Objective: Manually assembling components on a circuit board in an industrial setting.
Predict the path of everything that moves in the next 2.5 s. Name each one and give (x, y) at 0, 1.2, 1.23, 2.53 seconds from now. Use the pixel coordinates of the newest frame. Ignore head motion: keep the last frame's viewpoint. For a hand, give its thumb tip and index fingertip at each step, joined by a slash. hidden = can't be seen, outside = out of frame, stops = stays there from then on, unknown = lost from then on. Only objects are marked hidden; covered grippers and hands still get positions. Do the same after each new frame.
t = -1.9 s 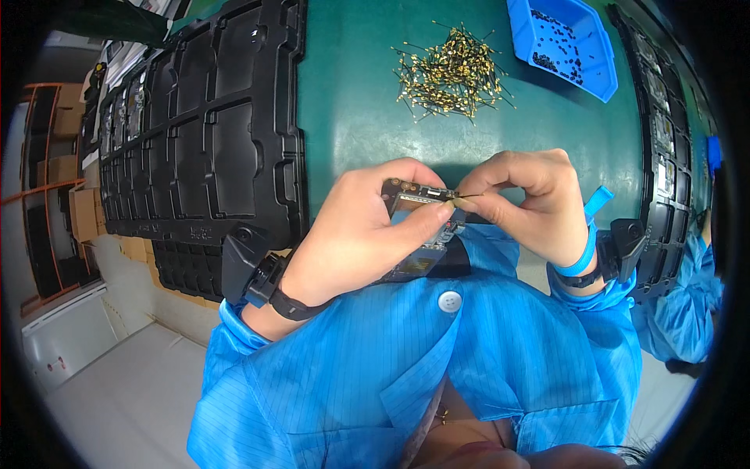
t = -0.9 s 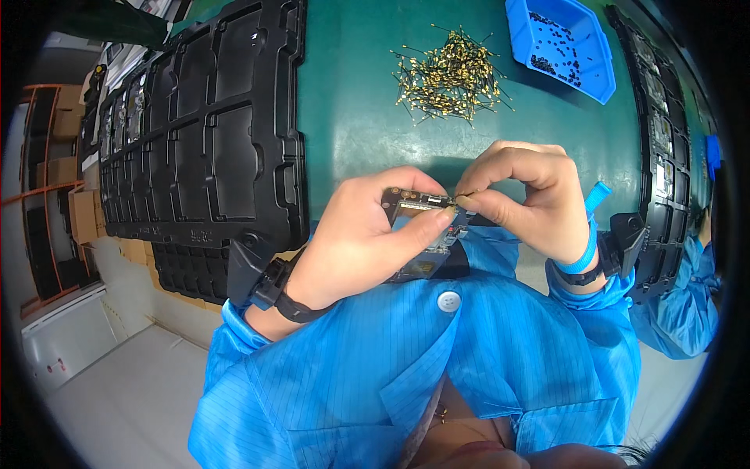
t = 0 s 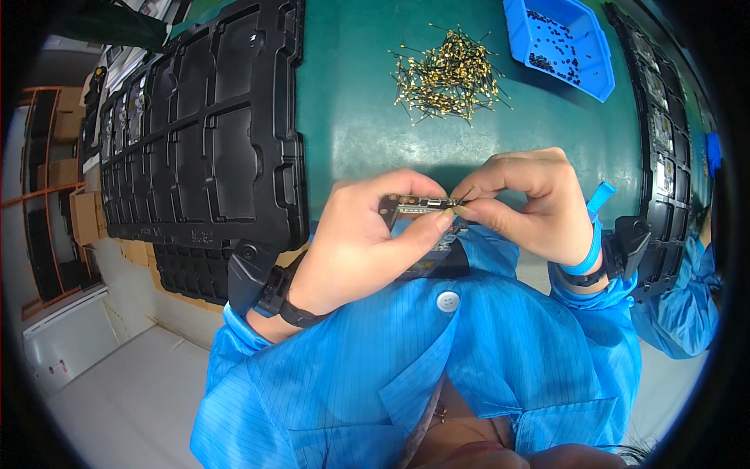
circuit board: (420, 227) (421, 230) (420, 230) (381, 207)
left hand: (446, 222)/(441, 200) (443, 225)/(439, 204) (443, 224)/(439, 204) (376, 163)/(375, 140)
right hand: (469, 207)/(465, 196) (470, 207)/(463, 195) (470, 207)/(463, 196) (449, 187)/(444, 176)

